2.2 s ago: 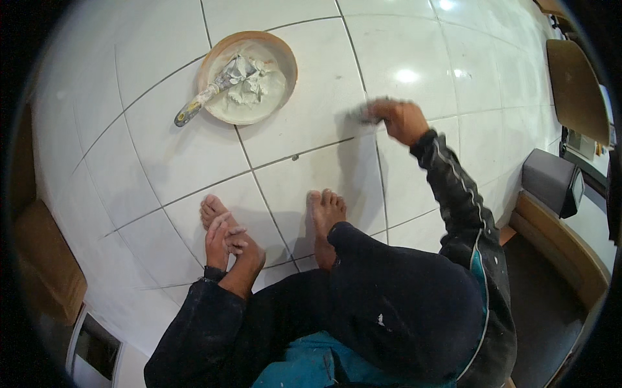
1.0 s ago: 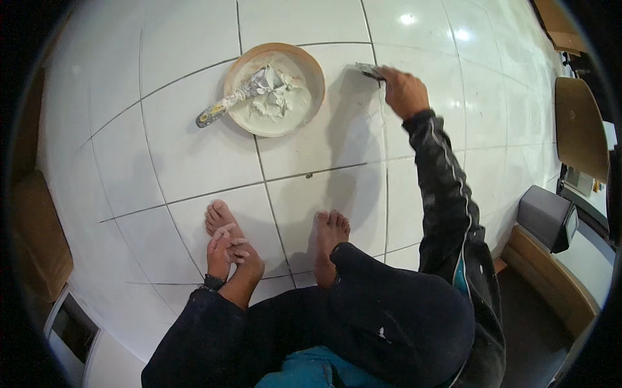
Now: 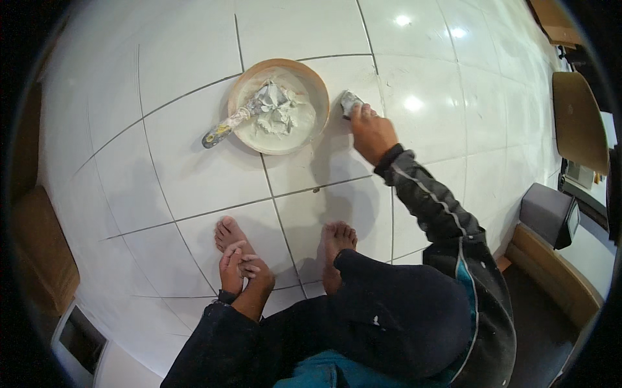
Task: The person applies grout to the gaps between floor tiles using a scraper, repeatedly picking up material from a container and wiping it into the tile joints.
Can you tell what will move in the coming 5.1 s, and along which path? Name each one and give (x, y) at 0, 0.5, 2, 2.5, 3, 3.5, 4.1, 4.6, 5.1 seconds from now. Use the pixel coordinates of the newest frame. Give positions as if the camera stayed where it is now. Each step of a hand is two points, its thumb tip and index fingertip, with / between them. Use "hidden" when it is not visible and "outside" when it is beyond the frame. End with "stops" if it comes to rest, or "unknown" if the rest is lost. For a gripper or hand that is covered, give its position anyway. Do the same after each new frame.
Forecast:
flat grey grout scraper: (352, 105) (382, 96) (386, 54) (358, 73) (365, 41) (391, 98) (361, 35) (372, 14) (381, 76)
right hand: (361, 118)/(361, 105) (401, 96)/(384, 90) (393, 68)/(392, 56) (372, 87)/(363, 74) (382, 46)/(368, 37) (408, 103)/(394, 98) (366, 52)/(364, 40) (391, 21)/(374, 13) (402, 80)/(380, 74)

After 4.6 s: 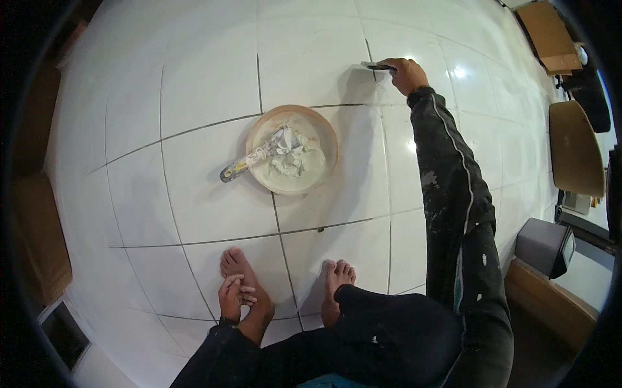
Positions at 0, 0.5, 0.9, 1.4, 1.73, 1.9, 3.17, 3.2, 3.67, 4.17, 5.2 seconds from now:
flat grey grout scraper: (377, 66) (382, 127) (389, 169) (366, 83) (369, 67) (379, 71) (358, 129) (357, 131) (363, 127) (379, 118) (389, 180)
right hand: (393, 73)/(378, 65) (401, 130)/(382, 125) (398, 168)/(389, 162) (365, 97)/(366, 91) (379, 75)/(368, 65) (389, 75)/(374, 67) (362, 143)/(365, 131) (364, 145)/(366, 134) (372, 146)/(369, 137) (395, 130)/(380, 117) (404, 182)/(393, 178)

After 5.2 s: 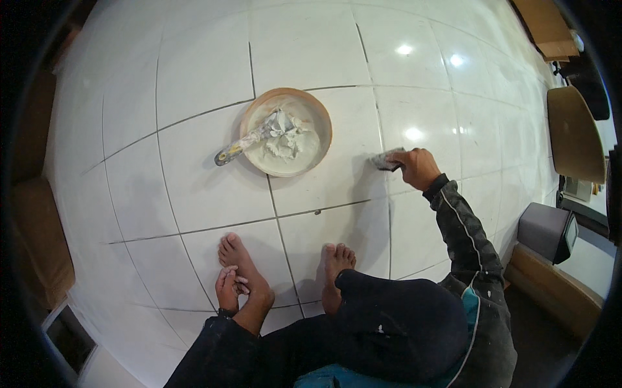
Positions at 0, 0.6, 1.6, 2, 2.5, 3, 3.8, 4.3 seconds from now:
flat grey grout scraper: (388, 160) (382, 105) (380, 84) (371, 91) (388, 167) (386, 140) (370, 179) (375, 169)
putty knife with yellow-grey handle: (252, 139) (252, 139) (252, 139) (252, 139) (252, 139) (252, 139) (252, 136) (263, 169)
left hand: (231, 271)/(235, 268) (231, 271)/(236, 268) (232, 270)/(236, 267) (230, 270)/(235, 268) (230, 269)/(235, 267) (230, 266)/(235, 263) (234, 149)/(222, 136) (253, 182)/(264, 180)
right hand: (403, 162)/(391, 158) (399, 105)/(383, 97) (395, 89)/(384, 80) (383, 94)/(376, 89) (396, 171)/(392, 167) (396, 147)/(388, 142) (384, 186)/(382, 168) (390, 186)/(390, 165)

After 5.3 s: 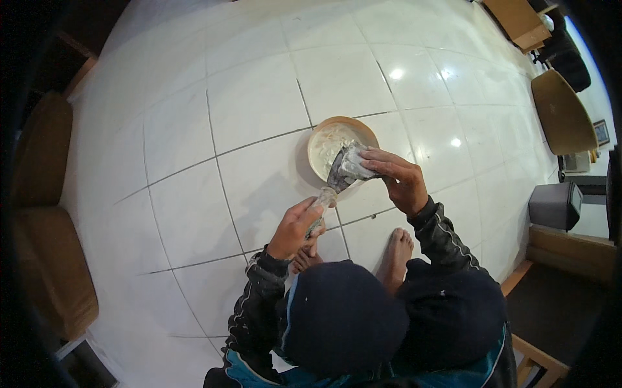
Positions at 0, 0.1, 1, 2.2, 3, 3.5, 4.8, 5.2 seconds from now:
flat grey grout scraper: (360, 163) (361, 156) (388, 127) (386, 150) (392, 144) (390, 141) (376, 148) (402, 148)
putty knife with yellow-grey handle: (328, 194) (324, 195) (336, 186) (327, 177) (340, 180) (338, 180) (336, 181) (331, 176)
left hand: (319, 205)/(333, 206) (316, 207)/(331, 208) (324, 197)/(338, 199) (311, 188)/(329, 195) (327, 189)/(344, 195) (325, 190)/(343, 195) (323, 191)/(338, 196) (319, 190)/(330, 194)
right hand: (380, 169)/(366, 160) (383, 166)/(366, 156) (397, 139)/(395, 125) (397, 155)/(396, 145) (402, 143)/(403, 139) (404, 144)/(403, 141) (398, 163)/(380, 145) (414, 148)/(409, 135)

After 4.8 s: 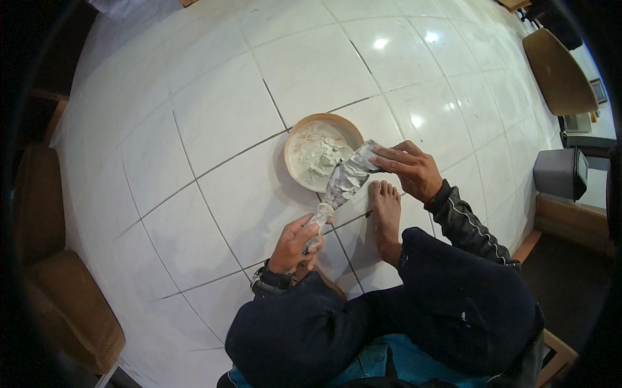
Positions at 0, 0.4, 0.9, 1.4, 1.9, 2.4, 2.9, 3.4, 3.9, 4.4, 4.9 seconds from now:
flat grey grout scraper: (367, 157) (396, 152) (399, 147) (394, 163) (383, 180) (388, 155) (373, 181) (432, 137) (434, 163) (414, 152) (344, 172)
putty knife with yellow-grey handle: (328, 207) (321, 201) (332, 215) (330, 219) (327, 224) (318, 231) (326, 235) (311, 234) (278, 212) (295, 211) (309, 200)
left hand: (315, 223)/(331, 220) (311, 220)/(322, 216) (318, 228)/(334, 227) (316, 233)/(331, 231) (312, 242)/(324, 239) (304, 247)/(318, 239) (311, 251)/(321, 246) (299, 247)/(306, 240) (268, 226)/(283, 215) (278, 219)/(300, 213) (307, 218)/(303, 201)
right hand: (392, 169)/(372, 158) (410, 154)/(404, 136) (416, 145)/(409, 124) (405, 166)/(397, 148) (399, 169)/(388, 171) (405, 153)/(392, 148) (379, 191)/(374, 183) (452, 137)/(440, 128) (442, 166)/(435, 154) (419, 154)/(423, 146) (354, 173)/(346, 156)

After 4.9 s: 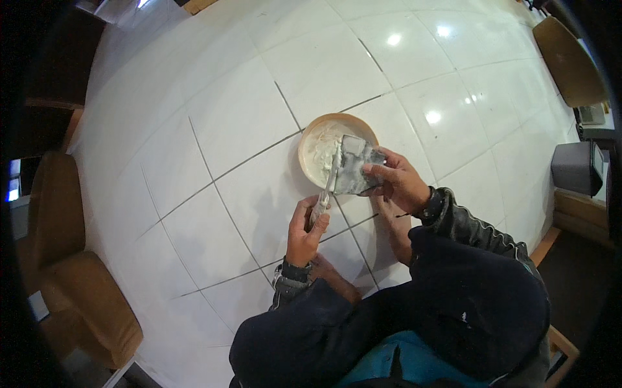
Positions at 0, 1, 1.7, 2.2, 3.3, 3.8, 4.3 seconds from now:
flat grey grout scraper: (358, 167) (395, 61) (355, 45) (377, 76) (357, 30) (378, 73) (365, 39)
putty knife with yellow-grey handle: (326, 195) (319, 195) (258, 223) stops
round orange bowl of grout: (337, 151) (337, 151) (337, 151) (332, 157) (288, 192) stops
left hand: (324, 213)/(320, 197) (313, 221)/(317, 209) (299, 206)/(301, 206) (307, 196)/(308, 199) (319, 271)/(319, 266) (335, 270)/(333, 264) (333, 270)/(331, 261)
right hand: (367, 167)/(359, 152) (398, 60)/(394, 54) (370, 49)/(357, 44) (391, 75)/(378, 72) (366, 33)/(355, 31) (387, 70)/(379, 69) (375, 41)/(365, 33)

